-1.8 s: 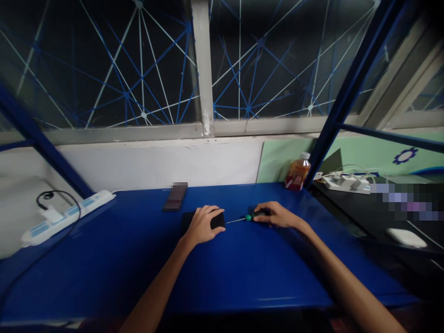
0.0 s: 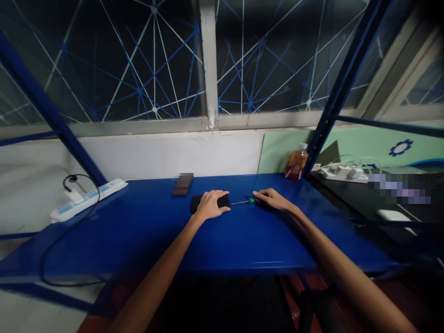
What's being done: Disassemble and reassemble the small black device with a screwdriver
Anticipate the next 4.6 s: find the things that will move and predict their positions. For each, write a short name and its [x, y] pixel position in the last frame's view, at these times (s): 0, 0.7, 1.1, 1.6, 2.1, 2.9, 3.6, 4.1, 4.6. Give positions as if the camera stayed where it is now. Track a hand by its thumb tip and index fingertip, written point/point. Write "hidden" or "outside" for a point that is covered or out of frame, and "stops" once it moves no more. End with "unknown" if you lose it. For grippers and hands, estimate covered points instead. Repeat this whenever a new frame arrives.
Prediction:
small black rectangular device: [210, 203] [212, 203] [212, 203] [211, 203] [212, 203] [212, 208] [215, 210] [215, 212] [212, 208]
green and black screwdriver: hidden [253, 200] [253, 201] [253, 202] [261, 189] stops
left hand: [231, 209]/[230, 193] [232, 209]/[231, 192] [232, 210]/[231, 194] [232, 209]/[231, 194] [229, 210]/[228, 195] [223, 196]/[211, 195] [218, 192]/[210, 187] [220, 192]/[221, 201] [221, 192]/[218, 201]

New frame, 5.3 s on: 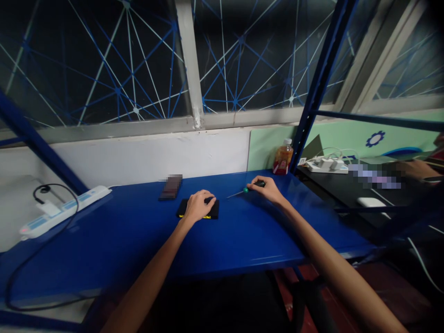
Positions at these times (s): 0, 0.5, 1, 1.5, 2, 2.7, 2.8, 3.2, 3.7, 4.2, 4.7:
left hand: [216, 198]/[215, 199] [224, 205]/[222, 204] [222, 204]/[223, 204] [222, 202]/[223, 203] [220, 200]/[222, 198] [220, 199]/[222, 198] [220, 199]/[222, 198] [221, 199]/[222, 199] [221, 199]/[223, 199] [223, 202]/[223, 200] [219, 223]/[219, 197]

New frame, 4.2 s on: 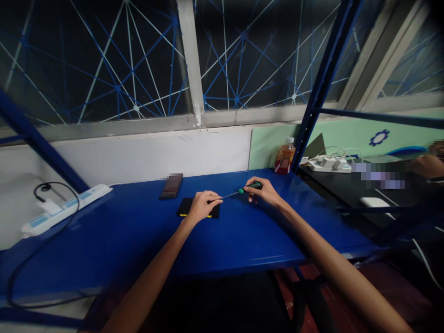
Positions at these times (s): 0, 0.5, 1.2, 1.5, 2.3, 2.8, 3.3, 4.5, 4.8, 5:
left hand: [223, 201]/[224, 199] [220, 222]/[220, 196] [221, 216]/[219, 194] stops
right hand: [245, 188]/[248, 187] [246, 188]/[249, 188] [244, 187]/[247, 187] [244, 187]/[248, 190] [245, 190]/[254, 197] [244, 193]/[253, 198] stops

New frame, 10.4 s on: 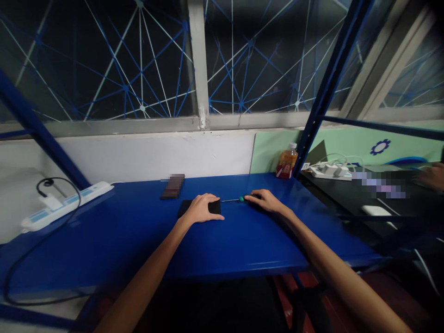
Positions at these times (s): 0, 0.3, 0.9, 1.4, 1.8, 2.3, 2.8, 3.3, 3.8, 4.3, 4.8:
green and black screwdriver: [242, 199] [242, 199] [242, 200] [250, 191] [250, 194] [246, 195] stops
left hand: [225, 219]/[221, 198] [224, 219]/[221, 198] [224, 219]/[221, 199] [224, 219]/[221, 198] [225, 217]/[221, 198] [226, 210]/[225, 204] [226, 207]/[223, 209] stops
right hand: [247, 197]/[254, 204] [245, 199]/[250, 201] [246, 196]/[251, 204] [253, 187]/[256, 190] [253, 189]/[256, 192] [249, 189]/[252, 193] stops

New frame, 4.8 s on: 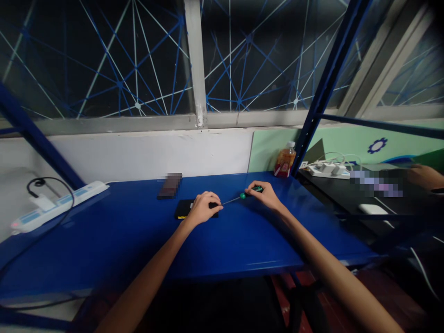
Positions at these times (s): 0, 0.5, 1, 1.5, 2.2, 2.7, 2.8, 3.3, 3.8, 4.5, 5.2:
small black rectangular device: [197, 209] [197, 209] [199, 206] [199, 200] [199, 201] [198, 204] [198, 205] stops
left hand: [223, 207]/[222, 208] [224, 207]/[223, 207] [219, 215]/[218, 193] [216, 207]/[216, 188] [218, 208]/[217, 191] [219, 211]/[217, 194] [219, 211]/[217, 195] [220, 215]/[218, 198] stops
right hand: [246, 190]/[250, 193] [246, 190]/[249, 194] [246, 189]/[250, 193] [246, 188]/[249, 192] [248, 191]/[248, 188] [246, 193]/[250, 194] [246, 197]/[249, 192] [245, 200]/[249, 201] [244, 203]/[250, 206] [245, 207]/[248, 204] [245, 204]/[252, 208]

